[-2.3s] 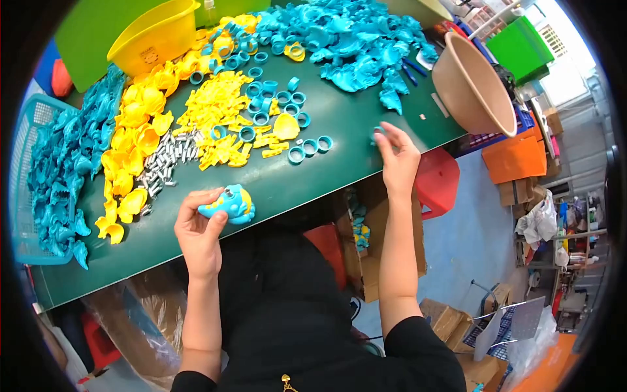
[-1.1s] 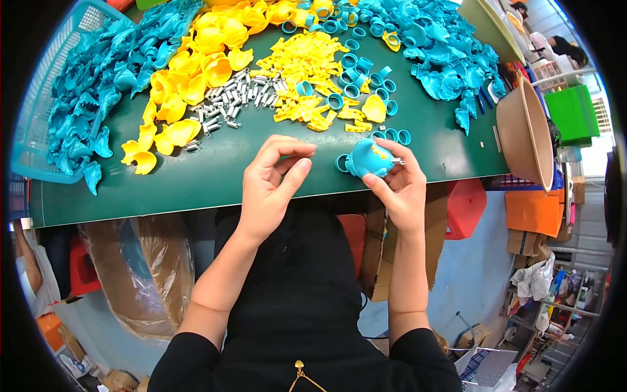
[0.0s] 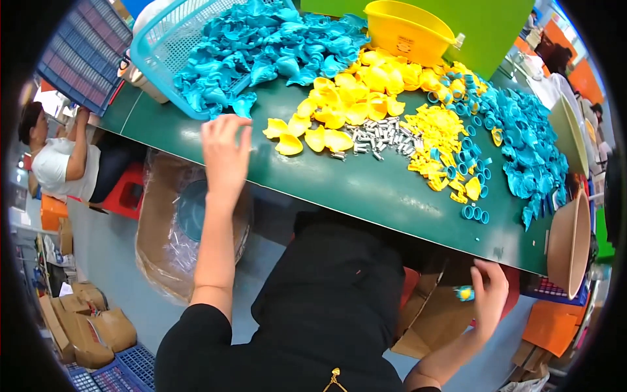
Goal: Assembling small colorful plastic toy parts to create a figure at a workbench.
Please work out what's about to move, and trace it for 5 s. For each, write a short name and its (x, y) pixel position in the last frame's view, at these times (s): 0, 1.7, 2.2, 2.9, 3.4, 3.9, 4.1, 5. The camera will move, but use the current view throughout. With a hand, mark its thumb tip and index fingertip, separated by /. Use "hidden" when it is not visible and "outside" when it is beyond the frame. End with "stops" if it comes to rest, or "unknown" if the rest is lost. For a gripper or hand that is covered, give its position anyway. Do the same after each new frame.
blue toy body half: hidden (375, 214) (378, 214) (375, 213) (393, 205) (388, 203) (382, 203) (386, 183)
small metal spring: hidden (388, 227) (393, 229) (390, 219) (400, 192) (398, 191) (393, 192) (403, 186)
small yellow ridged strip: hidden hidden hidden hidden (406, 205) (400, 203) (392, 208) (392, 193)
left hand: (246, 131)/(246, 120) (363, 224)/(365, 222) (364, 225)/(369, 222) (370, 222)/(373, 216) (383, 224)/(391, 210) (376, 221)/(389, 209) (369, 222)/(378, 209) (391, 212)/(389, 186)
right hand: (474, 274)/(479, 262) (394, 224)/(391, 226) (398, 226)/(394, 228) (405, 209)/(405, 212) (410, 210)/(414, 208) (399, 222)/(403, 208) (412, 167)/(415, 162) (418, 146)/(419, 141)

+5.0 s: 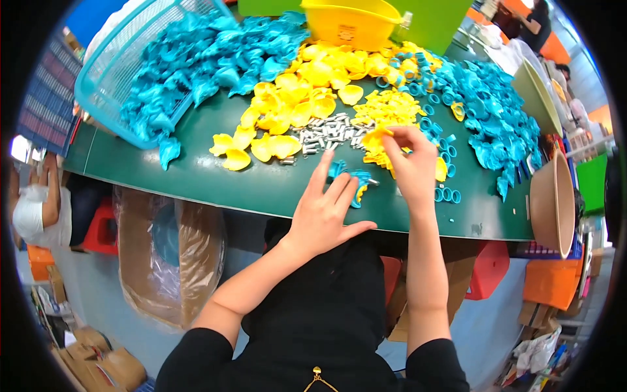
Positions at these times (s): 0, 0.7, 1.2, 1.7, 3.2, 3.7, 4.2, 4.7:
blue toy body half: (354, 182) (351, 180) (351, 180) (351, 180) (350, 199) (352, 200) (372, 249) (381, 224)
small metal spring: (373, 182) (366, 181) (361, 181) (361, 181) hidden hidden (380, 231) (363, 195)
small yellow ridged strip: (361, 193) (366, 191) (366, 191) (366, 191) hidden hidden (392, 249) (396, 208)
yellow curved shell piece: (376, 139) (344, 228) (366, 226) (607, 195) hidden hidden hidden hidden
yellow curved shell piece: hidden hidden hidden hidden (360, 199) (361, 198) (363, 231) (361, 216)
left hand: (363, 212)/(357, 185) (278, 249)/(288, 252) (304, 254)/(305, 255) (343, 249)/(355, 231) (349, 232)/(357, 215) (349, 231)/(359, 217) (357, 214)/(387, 234) (354, 195)/(381, 194)
right hand: (383, 141)/(385, 135) (341, 227)/(343, 210) (373, 221)/(363, 215) (606, 192)/(603, 183) (365, 202)/(370, 198) (370, 214)/(372, 198) (420, 221)/(416, 205) (491, 166)/(483, 162)

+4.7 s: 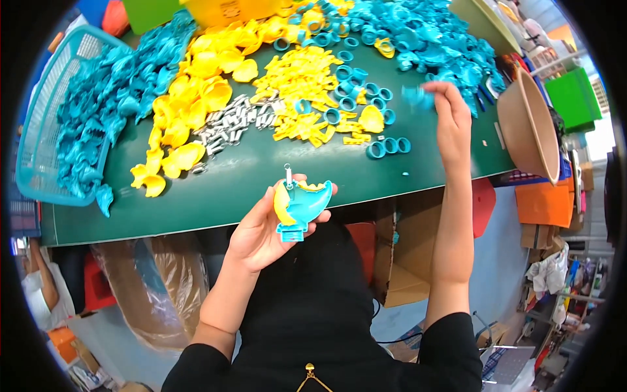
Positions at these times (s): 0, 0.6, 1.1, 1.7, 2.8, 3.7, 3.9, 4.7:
blue toy body half: (305, 207) (267, 219) (254, 234) (241, 224) (284, 213) (289, 205) (291, 207) (382, 140)
small metal spring: (288, 175) (250, 223) (219, 234) (208, 223) (298, 219) (279, 183) (274, 184) (404, 135)
small yellow ridged strip: (312, 185) (251, 208) (236, 218) (225, 208) (278, 204) (261, 196) (263, 195) (384, 132)
yellow curved shell piece: (282, 204) (270, 238) (245, 254) (235, 241) (303, 233) (302, 192) (305, 197) hidden
blue toy body half: (418, 97) (316, 179) (252, 171) (227, 172) stops
blue toy body half: hidden hidden hidden (413, 124) (302, 208) (294, 184) (300, 186) (382, 132)
left hand: (266, 185)/(299, 171) (254, 241)/(260, 180) (223, 256)/(250, 189) (216, 244)/(232, 182) (290, 230)/(277, 174) (280, 208)/(271, 191) (267, 205)/(275, 180) (322, 198)/(325, 182)
right hand: (431, 95)/(419, 93) (308, 202)/(322, 161) (265, 194)/(266, 157) (417, 130)/(423, 109) (304, 226)/(299, 193) (298, 214)/(308, 171) (302, 229)/(314, 186) (375, 149)/(384, 122)

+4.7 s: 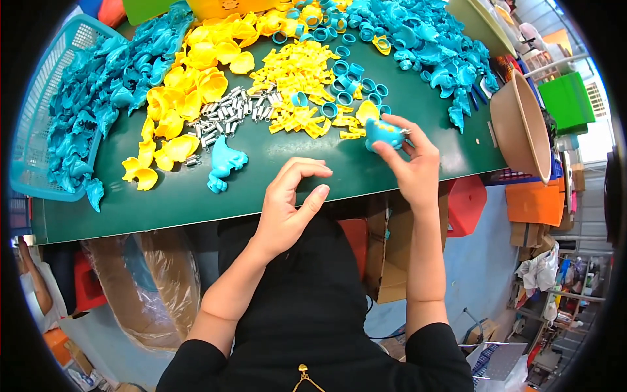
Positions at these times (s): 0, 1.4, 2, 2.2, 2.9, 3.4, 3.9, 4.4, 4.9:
blue toy body half: (225, 162) (225, 162) (263, 163) (266, 161) (277, 188) (273, 191) (286, 185) (291, 186) (294, 180)
small metal spring: hidden hidden (319, 159) (318, 158) (292, 173) (288, 177) (294, 166) (292, 163) (300, 162)
small yellow ridged strip: hidden hidden hidden hidden hidden hidden hidden (332, 159) (305, 179)
left hand: (323, 191)/(327, 175) (157, 127)/(145, 112) (253, 165)/(244, 143) (274, 188)/(262, 166) (263, 207)/(268, 204) (255, 211)/(262, 203) (281, 205)/(281, 196) (280, 204)/(288, 195) (287, 207)/(296, 192)
right hand: (378, 144)/(386, 117) (250, 127)/(246, 119) (322, 161)/(325, 157) (320, 162)/(322, 149) (294, 176)/(293, 167) (293, 179)/(292, 171) (318, 124)/(324, 124) (340, 168)/(343, 165) (314, 185)/(317, 180)

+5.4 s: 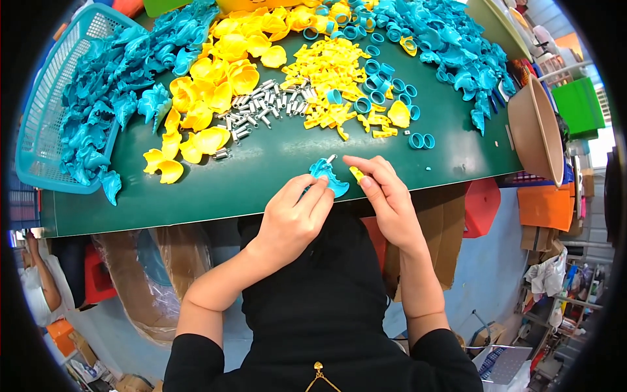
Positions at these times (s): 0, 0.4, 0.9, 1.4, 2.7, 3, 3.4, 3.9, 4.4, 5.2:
blue toy body half: (328, 177) (329, 179) (321, 173) (314, 186) (303, 178) (335, 212) (339, 226) (362, 220) (354, 207) (352, 210)
small metal spring: (331, 158) (331, 159) (330, 156) (332, 180) hidden hidden (340, 195) (347, 195) (335, 202) (356, 221)
small yellow ridged strip: (357, 173) (349, 173) (333, 173) (325, 195) (321, 201) (358, 223) (351, 214) (368, 200) (351, 191) (359, 198)
yellow curved shell piece: (273, 57) (273, 57) (273, 57) (278, 60) (314, 172) (338, 189) (321, 215) (345, 226) (353, 225) hidden
blue toy body half: (478, 120) (478, 120) (478, 120) (478, 120) (478, 120) (478, 120) (483, 120) (452, 123) (450, 122) (376, 208)
left hand: (317, 204)/(328, 189) (318, 204)/(327, 188) (313, 202)/(323, 188) (312, 206)/(311, 197) (305, 205)/(308, 200) (282, 225)/(302, 178) (311, 192)/(347, 197) (333, 206)/(360, 190) (348, 224)/(352, 169) (361, 237)/(356, 168)
right hand: (358, 183)/(348, 163) (355, 181)/(360, 176) (340, 189)/(340, 180) (281, 56)/(278, 44) (325, 178)/(328, 171) (350, 194)/(350, 183) (465, 118)/(473, 112) (445, 124)/(441, 116) (441, 124)/(455, 117) (366, 230)/(373, 189)

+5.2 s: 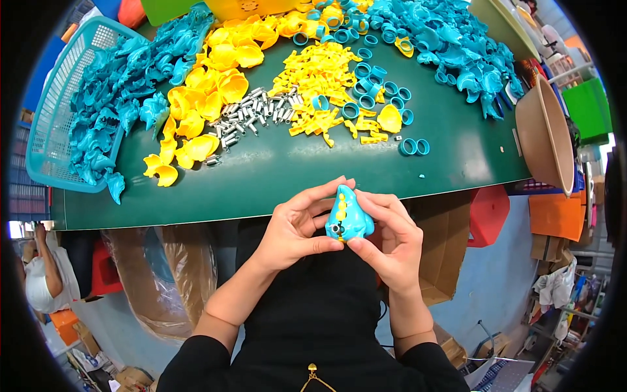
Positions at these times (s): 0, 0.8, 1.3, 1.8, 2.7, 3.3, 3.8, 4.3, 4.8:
blue toy body half: (334, 218) (330, 206) (322, 199) (328, 192) (333, 202) (316, 202) (310, 212) (316, 220) (324, 231)
small metal spring: (337, 229) (308, 184) (307, 184) (317, 185) (326, 184) (317, 169) (319, 181) (319, 188) (315, 193)
small yellow ridged strip: (341, 206) (322, 178) (325, 177) (334, 174) (341, 182) hidden hidden hidden hidden
yellow curved shell piece: hidden (338, 205) (322, 209) (330, 210) (337, 212) (330, 203) (320, 212) (321, 216) (318, 218)
blue toy body half: (356, 217) (345, 187) (336, 192) (343, 189) (346, 196) (342, 198) (340, 214) (337, 220) (352, 223)
left hand: (341, 246)/(339, 175) (314, 214)/(323, 174) (336, 216)/(320, 180) (342, 222)/(326, 171) (344, 220)/(334, 172) (340, 224)/(321, 163) (334, 218)/(334, 177) (331, 216)/(341, 185) (326, 219)/(334, 189)
right hand: (348, 238)/(356, 197) (337, 227)/(357, 196) (339, 215)/(349, 185) (350, 213)/(354, 186) (359, 219)/(359, 192) (340, 229)/(348, 180) (335, 248)/(339, 195) (342, 246)/(343, 203) (356, 246)/(355, 200)

